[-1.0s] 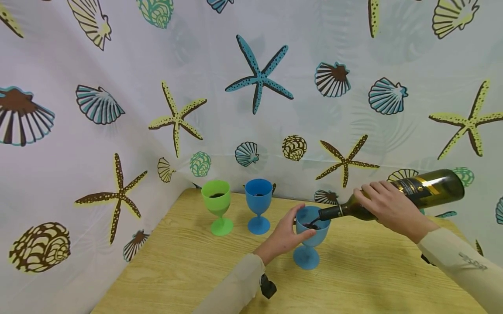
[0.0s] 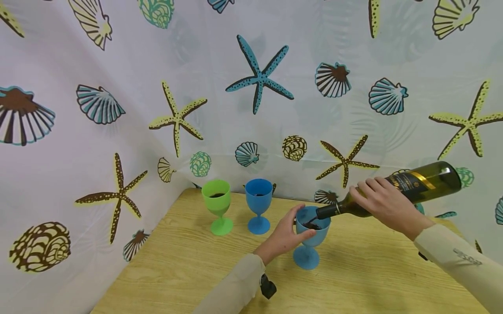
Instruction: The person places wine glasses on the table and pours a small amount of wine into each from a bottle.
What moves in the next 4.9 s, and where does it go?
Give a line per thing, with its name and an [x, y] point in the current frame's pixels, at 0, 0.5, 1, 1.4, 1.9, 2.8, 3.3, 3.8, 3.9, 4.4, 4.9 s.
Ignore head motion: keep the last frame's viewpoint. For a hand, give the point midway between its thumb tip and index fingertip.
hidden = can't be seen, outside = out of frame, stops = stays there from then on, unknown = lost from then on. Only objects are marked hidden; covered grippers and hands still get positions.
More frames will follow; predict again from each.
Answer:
dark green wine bottle: [401, 190] [399, 188] [398, 185] [400, 194] [397, 214] [388, 225] [380, 226] [382, 225] [383, 224] [381, 219] [377, 213]
right hand: [335, 189] [334, 188] [334, 186] [334, 188] [338, 207] [342, 210] [345, 204] [357, 199] [359, 198] [358, 194] [355, 190]

